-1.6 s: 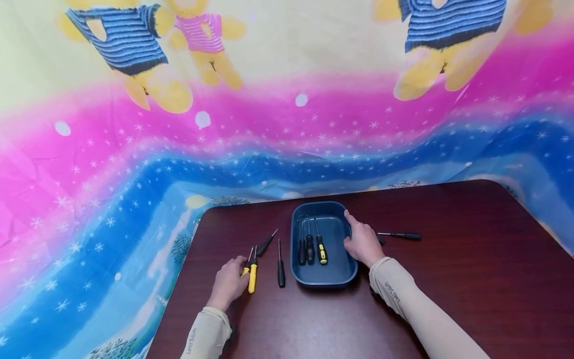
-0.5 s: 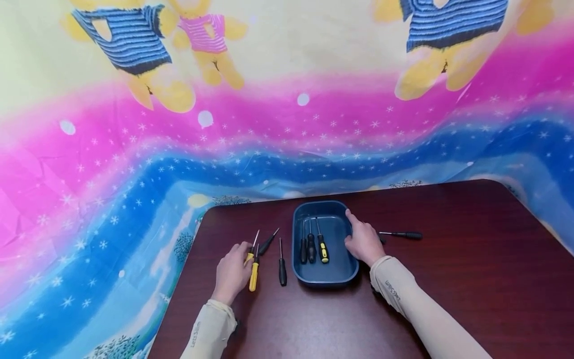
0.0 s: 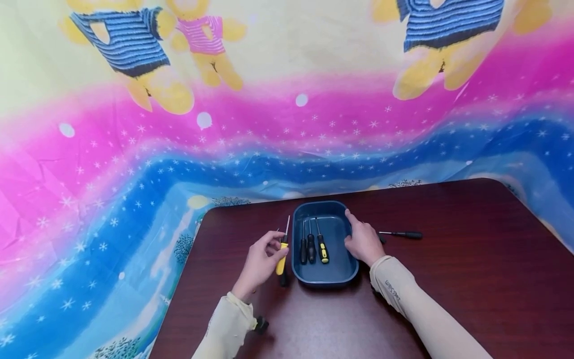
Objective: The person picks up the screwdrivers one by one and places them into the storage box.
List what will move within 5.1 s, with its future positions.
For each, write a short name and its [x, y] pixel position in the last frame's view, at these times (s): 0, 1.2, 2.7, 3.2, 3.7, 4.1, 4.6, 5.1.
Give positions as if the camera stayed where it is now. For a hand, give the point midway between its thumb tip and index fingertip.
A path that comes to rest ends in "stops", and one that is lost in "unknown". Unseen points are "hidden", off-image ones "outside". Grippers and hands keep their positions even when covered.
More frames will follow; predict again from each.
yellow-handled screwdriver: [283, 251] [320, 233] [335, 234] [337, 235] [340, 240] stops
left hand: [290, 244] [325, 224] [339, 227] [341, 228] [344, 233] [346, 235] [347, 236] [344, 230]

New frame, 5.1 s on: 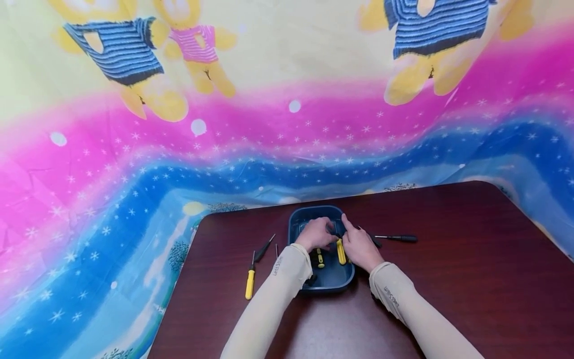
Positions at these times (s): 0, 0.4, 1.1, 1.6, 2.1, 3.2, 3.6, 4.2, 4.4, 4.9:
yellow-handled screwdriver: [251, 278] [251, 278] [251, 278] [253, 275] [252, 274] [271, 253] [288, 247] [305, 238] [311, 237] [321, 233]
left hand: [339, 234] [312, 221] [257, 260] [259, 272] [258, 271] [277, 246] [293, 238] [308, 229] [314, 228] [324, 225]

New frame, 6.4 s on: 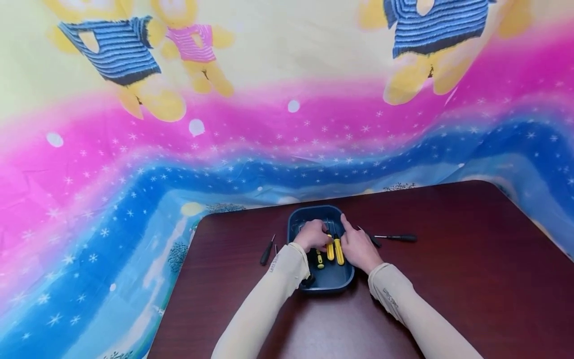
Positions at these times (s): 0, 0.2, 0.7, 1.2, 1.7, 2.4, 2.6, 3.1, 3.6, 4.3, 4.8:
short black screwdriver: [268, 251] [268, 251] [268, 251] [268, 251] [268, 251] [268, 251] [269, 248] [269, 249] [268, 243] stops
left hand: [334, 237] [334, 239] [336, 243] [334, 231] [310, 218] [266, 249] [268, 252] [269, 254] [267, 250] stops

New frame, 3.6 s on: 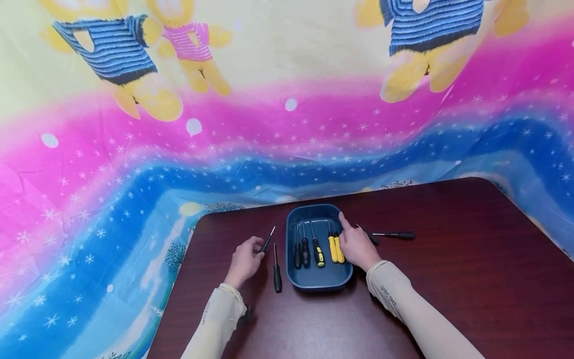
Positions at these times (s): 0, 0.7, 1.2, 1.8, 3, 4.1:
short black screwdriver: [266, 242] [269, 237] [266, 240] [287, 229] [318, 220] [324, 229]
left hand: [266, 249] [271, 244] [269, 247] [291, 235] [322, 225] [329, 239]

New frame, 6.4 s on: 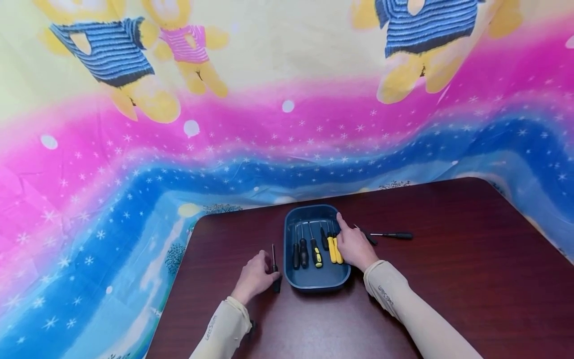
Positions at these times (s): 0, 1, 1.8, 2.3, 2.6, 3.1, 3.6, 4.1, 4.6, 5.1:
slim black screwdriver: [275, 271] [268, 258] [286, 241] [302, 238] [311, 238] [320, 244] [318, 250] [320, 252] stops
left hand: [277, 269] [272, 256] [290, 239] [307, 236] [316, 237] [325, 244] [322, 246] [321, 251] [319, 250] [314, 242]

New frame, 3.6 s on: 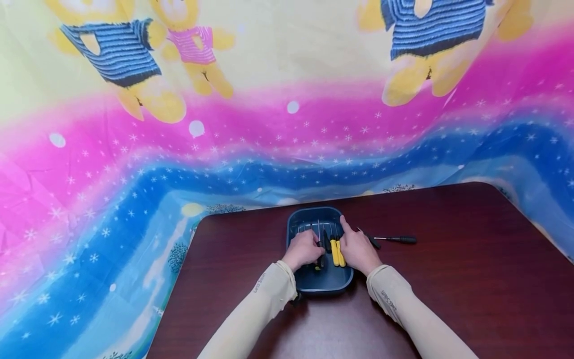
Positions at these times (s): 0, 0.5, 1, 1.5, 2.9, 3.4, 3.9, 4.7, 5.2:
black screwdriver with silver shaft: [399, 239] [399, 239] [399, 239] [399, 239] [399, 239] [399, 239] [398, 241] [395, 236] [370, 234]
left hand: [325, 249] [324, 253] [322, 252] [317, 244] [293, 237] stops
right hand: [345, 225] [345, 226] [344, 226] [344, 225] [345, 225] [378, 218] [400, 242] [397, 238] [371, 233]

